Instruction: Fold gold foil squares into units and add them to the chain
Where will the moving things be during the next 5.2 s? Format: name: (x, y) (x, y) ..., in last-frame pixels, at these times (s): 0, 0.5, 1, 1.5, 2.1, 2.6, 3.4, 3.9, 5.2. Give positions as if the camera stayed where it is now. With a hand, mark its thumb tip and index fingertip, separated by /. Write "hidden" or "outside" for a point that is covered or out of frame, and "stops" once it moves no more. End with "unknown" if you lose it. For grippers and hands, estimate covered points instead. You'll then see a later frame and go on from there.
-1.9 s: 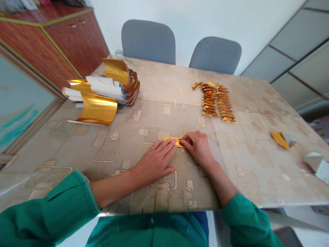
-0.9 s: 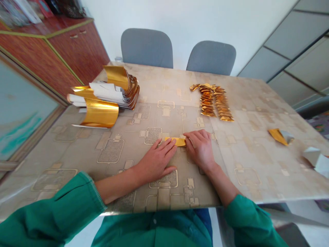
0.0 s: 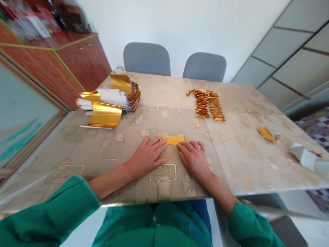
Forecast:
left hand: (166, 160)/(168, 145) (168, 161)/(169, 146) (166, 160)/(168, 145) (164, 158)/(167, 145) (165, 150)/(169, 146) (166, 145)/(168, 145) (166, 140)/(168, 139) (167, 145)/(171, 145) (167, 145)/(165, 144)
right hand: (179, 151)/(176, 146) (181, 153)/(181, 145) (176, 149)/(177, 139) (178, 142)/(178, 140) (183, 143)/(180, 138) (187, 142)/(181, 136) (176, 143)/(175, 133) (179, 138)/(178, 144) (178, 143)/(178, 146)

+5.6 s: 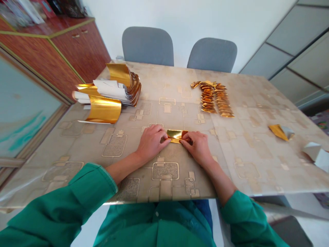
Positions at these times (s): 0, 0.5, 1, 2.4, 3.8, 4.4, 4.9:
left hand: (169, 139)/(165, 140) (168, 139)/(164, 139) (177, 148)/(178, 143) (168, 155)/(169, 145) (171, 156)/(175, 144) (167, 154)/(171, 143) (170, 141)/(170, 137)
right hand: (182, 139)/(183, 142) (182, 139)/(184, 142) (183, 139)/(184, 141) (176, 152)/(177, 140) (185, 153)/(185, 144) (182, 139)/(187, 142) (185, 134)/(185, 133)

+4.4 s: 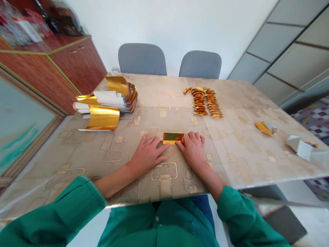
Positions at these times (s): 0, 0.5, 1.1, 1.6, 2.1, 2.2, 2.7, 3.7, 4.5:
gold foil square with white backing: (173, 138) (173, 138) (173, 141) (173, 144) (172, 147) (173, 146) (173, 148) stops
left hand: (165, 156)/(168, 145) (167, 143)/(167, 139) (167, 148)/(166, 149) (165, 153)/(167, 150) (159, 147)/(162, 148) (165, 152)/(168, 148) (168, 160)/(169, 151) (166, 147)/(164, 149) (167, 149)/(169, 138)
right hand: (178, 141)/(183, 143) (180, 136)/(180, 135) (179, 139)/(180, 142) (175, 148)/(176, 148) (184, 151)/(175, 151) (184, 151)/(175, 151) (186, 154)/(177, 150) (178, 144)/(177, 136) (179, 140)/(177, 142)

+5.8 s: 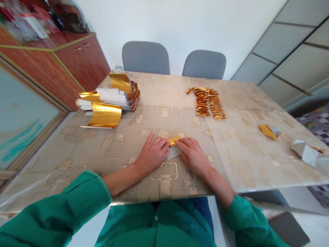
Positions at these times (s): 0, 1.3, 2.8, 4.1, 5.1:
gold foil square with white backing: (174, 146) (175, 142) stops
left hand: (169, 150)/(170, 146) (173, 150)/(174, 150) (170, 153)/(172, 151) (173, 144)/(170, 145) (172, 143)/(168, 142)
right hand: (185, 149)/(174, 143) (179, 150)/(177, 151) (174, 153)/(174, 151) (176, 149)/(180, 152) (175, 149)/(176, 148)

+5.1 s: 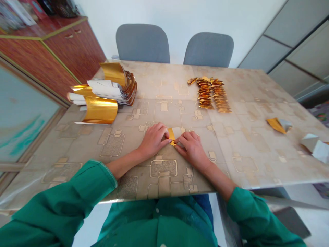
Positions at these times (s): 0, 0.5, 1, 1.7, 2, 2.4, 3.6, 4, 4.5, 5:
left hand: (172, 139)/(167, 138) (170, 147)/(173, 145) (167, 151)/(174, 147) (165, 150)/(172, 145) (162, 147)/(169, 144) (163, 149)/(169, 142) (172, 140)/(169, 141) (172, 150)/(175, 146) (170, 155)/(176, 148) (170, 156)/(176, 146)
right hand: (175, 145)/(176, 144) (175, 145)/(175, 142) (177, 145)/(176, 142) (177, 153)/(175, 150) (178, 151)/(175, 149) (177, 149)/(175, 148) (176, 146)/(177, 144) (179, 145)/(177, 146) (178, 141)/(180, 143) (178, 140)/(181, 141)

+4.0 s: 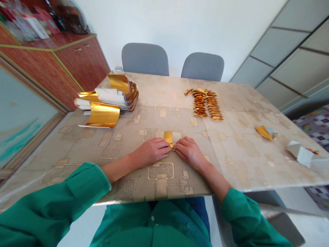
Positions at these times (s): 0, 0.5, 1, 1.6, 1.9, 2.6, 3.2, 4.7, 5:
left hand: (169, 153)/(172, 150) (167, 158)/(173, 152) (167, 159)/(174, 150) (169, 163)/(174, 152) (169, 163)/(173, 152) (168, 165)/(173, 152) (164, 147)/(164, 147) (164, 143)/(167, 139) (165, 146)/(168, 140)
right hand: (176, 149)/(174, 150) (175, 146)/(177, 147) (175, 145)/(178, 146) (175, 144)/(178, 144) (180, 140)/(181, 140) (179, 142)/(179, 141) (178, 143)/(174, 140) (176, 146)/(173, 143) (173, 150)/(171, 146)

